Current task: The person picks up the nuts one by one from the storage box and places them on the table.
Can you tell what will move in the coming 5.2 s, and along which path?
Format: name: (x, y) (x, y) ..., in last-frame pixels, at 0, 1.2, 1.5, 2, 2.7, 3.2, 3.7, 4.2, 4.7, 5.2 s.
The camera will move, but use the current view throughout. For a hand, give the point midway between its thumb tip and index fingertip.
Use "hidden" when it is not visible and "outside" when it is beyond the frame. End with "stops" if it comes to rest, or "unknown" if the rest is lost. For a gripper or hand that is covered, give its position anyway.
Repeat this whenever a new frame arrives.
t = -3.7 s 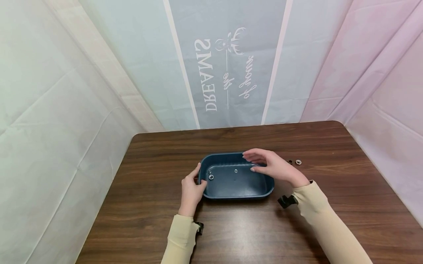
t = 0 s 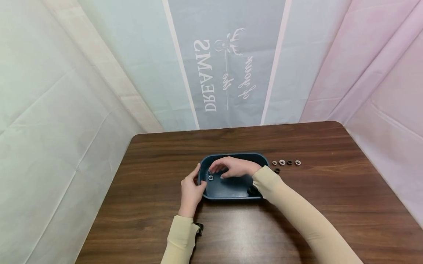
large silver hex nut: (211, 177) (212, 181) (213, 183) (215, 185) (215, 185) (215, 184) (216, 182) (217, 175) (219, 171) (222, 168)
right hand: (218, 175) (216, 182) (215, 183) (214, 185) (213, 186) (214, 184) (215, 181) (216, 175) (218, 171) (222, 168)

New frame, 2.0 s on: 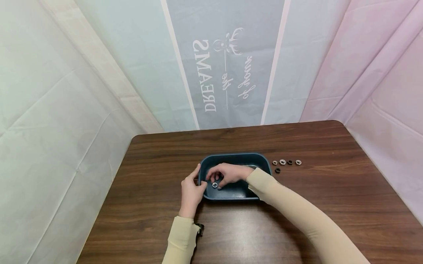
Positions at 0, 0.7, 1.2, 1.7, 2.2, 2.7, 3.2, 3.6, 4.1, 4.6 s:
large silver hex nut: (215, 185) (215, 185) (216, 184) (217, 182) (217, 176) (219, 172) (222, 168) (226, 167) (231, 168) (237, 166)
right hand: (215, 185) (213, 186) (214, 185) (215, 182) (216, 175) (218, 171) (222, 168) (226, 166) (230, 166) (236, 164)

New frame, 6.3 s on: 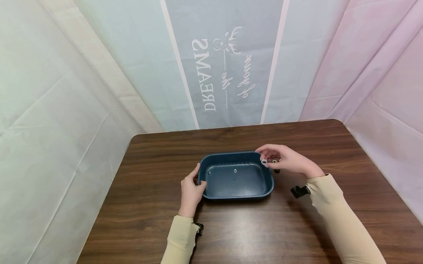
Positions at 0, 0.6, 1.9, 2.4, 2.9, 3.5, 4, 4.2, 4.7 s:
large silver hex nut: (264, 161) (272, 161) (285, 166) stops
right hand: (265, 160) (274, 159) (288, 165) stops

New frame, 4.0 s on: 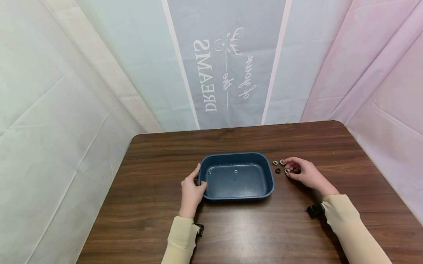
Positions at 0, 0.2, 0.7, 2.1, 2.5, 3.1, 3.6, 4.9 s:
right hand: (290, 170) (290, 169) (289, 168) (292, 167) (288, 166) (279, 162) (267, 159) (239, 157)

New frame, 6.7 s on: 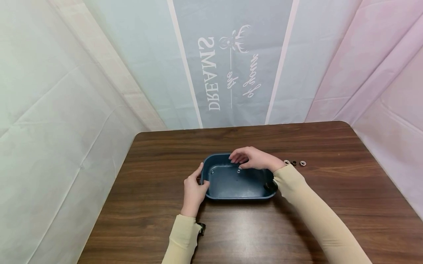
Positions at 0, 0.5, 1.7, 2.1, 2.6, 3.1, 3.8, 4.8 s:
right hand: (238, 164) (239, 169) (238, 175) (238, 176) (238, 176) (237, 175) (236, 173) (236, 170)

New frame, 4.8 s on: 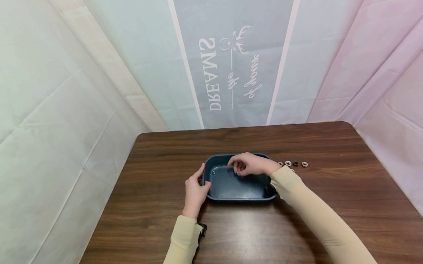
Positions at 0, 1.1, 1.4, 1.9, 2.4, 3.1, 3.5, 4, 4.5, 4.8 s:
small silver hex nut: (238, 173) (241, 166) (243, 165) (249, 166) (256, 166) (270, 166) (279, 165) (292, 168) (301, 169) (301, 172)
right hand: (237, 171) (240, 164) (242, 163) (249, 163) (255, 163) (271, 162) (281, 162) (294, 165) (303, 166) (304, 167)

